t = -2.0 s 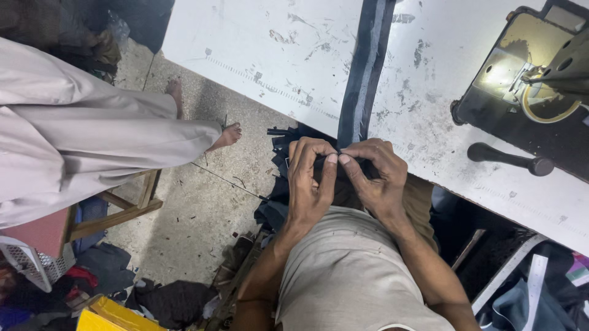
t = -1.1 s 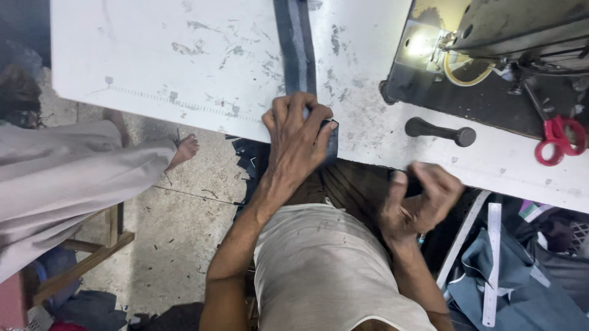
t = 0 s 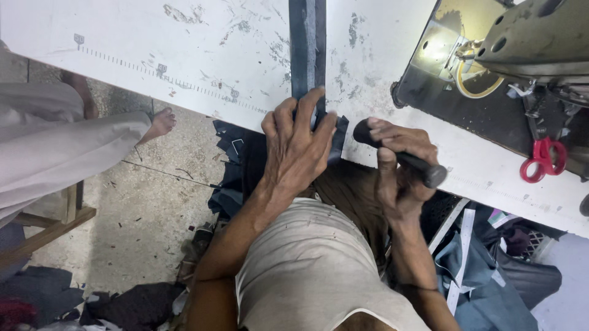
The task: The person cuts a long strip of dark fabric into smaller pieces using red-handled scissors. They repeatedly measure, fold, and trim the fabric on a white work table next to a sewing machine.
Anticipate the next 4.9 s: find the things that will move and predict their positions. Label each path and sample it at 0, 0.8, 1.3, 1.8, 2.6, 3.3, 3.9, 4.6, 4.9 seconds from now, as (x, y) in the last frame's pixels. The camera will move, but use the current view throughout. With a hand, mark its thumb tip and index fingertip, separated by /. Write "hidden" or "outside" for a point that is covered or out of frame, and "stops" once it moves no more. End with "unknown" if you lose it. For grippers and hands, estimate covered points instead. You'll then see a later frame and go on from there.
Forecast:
long dark fabric strip with a pale stripe: (308, 41) (305, 39) (303, 38) (285, 60) (287, 60) (282, 62) (287, 62) outside outside
dark metal pestle-shaped hammer: (399, 154) (411, 79) stops
red-handled scissors: (539, 143) (539, 143) (549, 152) (507, 164) (365, 189) (375, 185) (382, 193) (491, 163) (502, 153)
left hand: (330, 132)/(331, 113) outside (313, 173)/(302, 169) (294, 164)/(299, 161) (305, 170)/(302, 163) (309, 170)/(307, 162) (305, 170)/(307, 161) outside outside
right hand: (369, 129)/(373, 123) (516, 178)/(539, 169) (536, 192)/(550, 176) (494, 194)/(500, 192) (371, 213)/(395, 196) (389, 207)/(403, 192) (398, 207)/(407, 201) (479, 197)/(504, 188) (479, 190)/(490, 185)

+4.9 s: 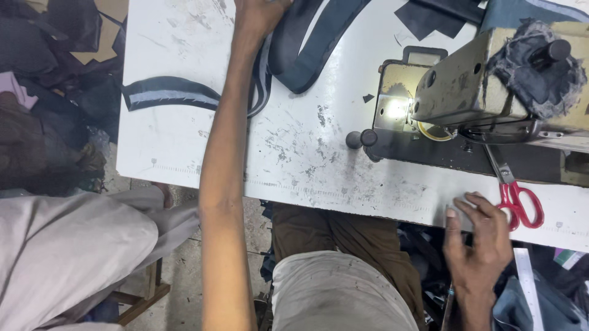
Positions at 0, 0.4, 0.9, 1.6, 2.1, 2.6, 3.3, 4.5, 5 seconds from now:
long dark fabric strip with a pale stripe: (214, 99) (235, 85) (256, 149) (250, 142) (252, 139) (253, 143) (258, 142) (255, 140) (252, 135)
dark metal pestle-shaped hammer: (361, 139) (361, 139) (361, 139) (361, 139) (361, 139) (361, 139) (361, 139) (361, 139) (351, 128)
left hand: outside (248, 21)/(245, 28) (359, 192)/(369, 183) (346, 209)/(345, 204) (344, 209)/(342, 203) (346, 218)/(343, 211) (346, 209)/(343, 202) (338, 192)/(335, 184) (340, 171)/(328, 167)
right hand: (450, 210)/(459, 204) (392, 198)/(398, 189) (365, 203)/(375, 201) (362, 207)/(359, 202) (358, 205)/(355, 200) (361, 207)/(353, 211) (355, 211)/(362, 201) (349, 185)/(349, 186) (342, 143)/(351, 123)

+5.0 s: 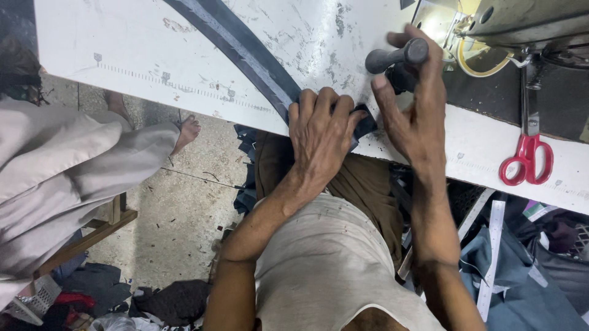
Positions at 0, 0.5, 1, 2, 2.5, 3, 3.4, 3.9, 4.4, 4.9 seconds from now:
long dark fabric strip with a pale stripe: (248, 53) (246, 58) (203, 63) (257, 86) (243, 83) (244, 76) (239, 80) (239, 81) (239, 83) (240, 77)
dark metal pestle-shaped hammer: (396, 57) (401, 104) (387, 37) (396, 38) stops
red-handled scissors: (529, 134) (529, 134) (529, 134) (529, 134) (525, 138) (507, 166) (407, 170) (405, 158) (397, 160) (470, 173)
left hand: (362, 116)/(348, 109) (345, 127)/(345, 110) (292, 83)/(279, 89) (372, 166)/(379, 171) (353, 116)/(365, 118) (341, 114)/(359, 119) (340, 123)/(357, 121) (339, 122)/(357, 119) (342, 125)/(359, 127) (342, 160)/(337, 166)
right hand: (381, 77)/(398, 50) (383, 105)/(391, 97) (369, 44)/(370, 35) (395, 162)/(404, 160) (518, 175)/(534, 168) (486, 190)/(491, 195) (389, 199)/(432, 191) (407, 180)/(427, 171) (404, 185)/(418, 176) (451, 191)/(467, 192)

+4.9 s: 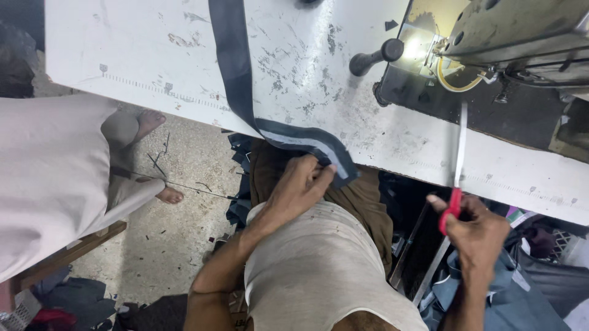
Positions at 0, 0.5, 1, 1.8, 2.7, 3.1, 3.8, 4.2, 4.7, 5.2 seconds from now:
long dark fabric strip with a pale stripe: (239, 92) (335, 144) (306, 146) (240, 49) (219, 69) (226, 76) (216, 71) (219, 72) (219, 75) (224, 79)
dark metal pestle-shaped hammer: (375, 58) (375, 58) (375, 58) (375, 58) (369, 149) (354, 158) (378, 146) (368, 140) (358, 153) (367, 133)
red-handled scissors: (456, 184) (519, 147) stops
left hand: (334, 170)/(330, 176) outside/(300, 327) (247, 160)/(248, 158) unknown
right hand: (439, 200)/(454, 202) (379, 270)/(404, 205) (346, 235)/(336, 147) (364, 114)/(373, 95) (349, 156)/(362, 141) (349, 155)/(361, 147) (366, 145)/(368, 143) (351, 142)/(367, 135) (352, 158)/(353, 138) (348, 135)/(362, 138)

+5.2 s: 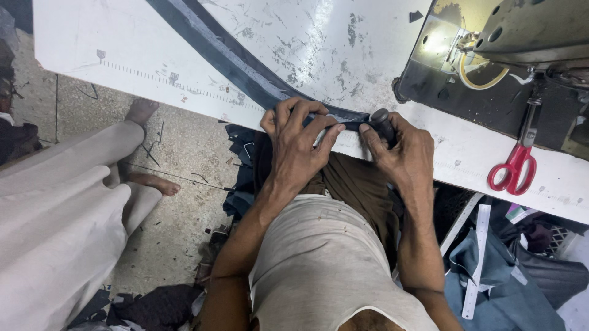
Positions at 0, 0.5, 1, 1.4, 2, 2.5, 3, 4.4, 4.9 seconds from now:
long dark fabric strip with a pale stripe: (237, 66) (242, 65) (242, 71) (238, 65) (243, 66) (254, 72) (277, 73) (276, 74) (270, 67)
dark metal pestle-shaped hammer: (383, 127) (382, 122) (407, 149) (374, 137) (393, 158) (412, 145) (455, 174) (386, 147) (421, 166)
left hand: (341, 130)/(334, 124) (339, 128)/(334, 121) (340, 128)/(334, 124) (325, 127)/(319, 120) (325, 127)/(321, 122) (365, 138)/(359, 131) (364, 138)/(361, 135) (347, 132)/(341, 120) (338, 125)/(332, 120)
right hand: (364, 128)/(377, 132) (359, 127)/(375, 131) (387, 141)/(388, 138) (360, 137)/(365, 132) (362, 138)/(365, 131) (403, 146)/(404, 142) (434, 158)/(437, 151) (366, 140)/(372, 137) (395, 153)/(399, 147)

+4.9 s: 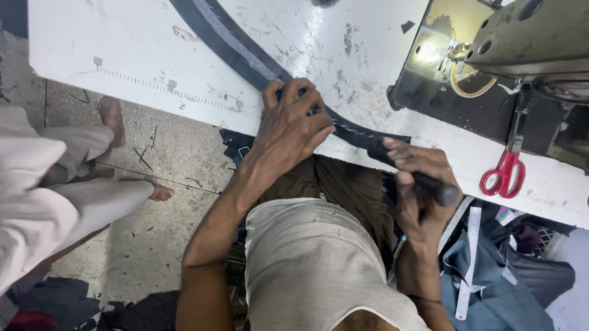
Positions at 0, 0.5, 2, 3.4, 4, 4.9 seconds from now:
long dark fabric strip with a pale stripe: (265, 74) (263, 73) (289, 109) (278, 102) (276, 97) (274, 94)
dark metal pestle-shaped hammer: (414, 173) (366, 152) (431, 154) (448, 176) (396, 149) (422, 141)
left hand: (332, 131)/(327, 125) (328, 130)/(322, 120) (377, 140)/(372, 133) (348, 134)/(340, 129) (342, 135)/(334, 124) (339, 126)/(332, 123)
right hand: (389, 160)/(392, 154) (353, 143)/(354, 140) (421, 149)/(422, 147) (416, 154)/(419, 151) (377, 142)/(380, 138) (418, 140)/(419, 139)

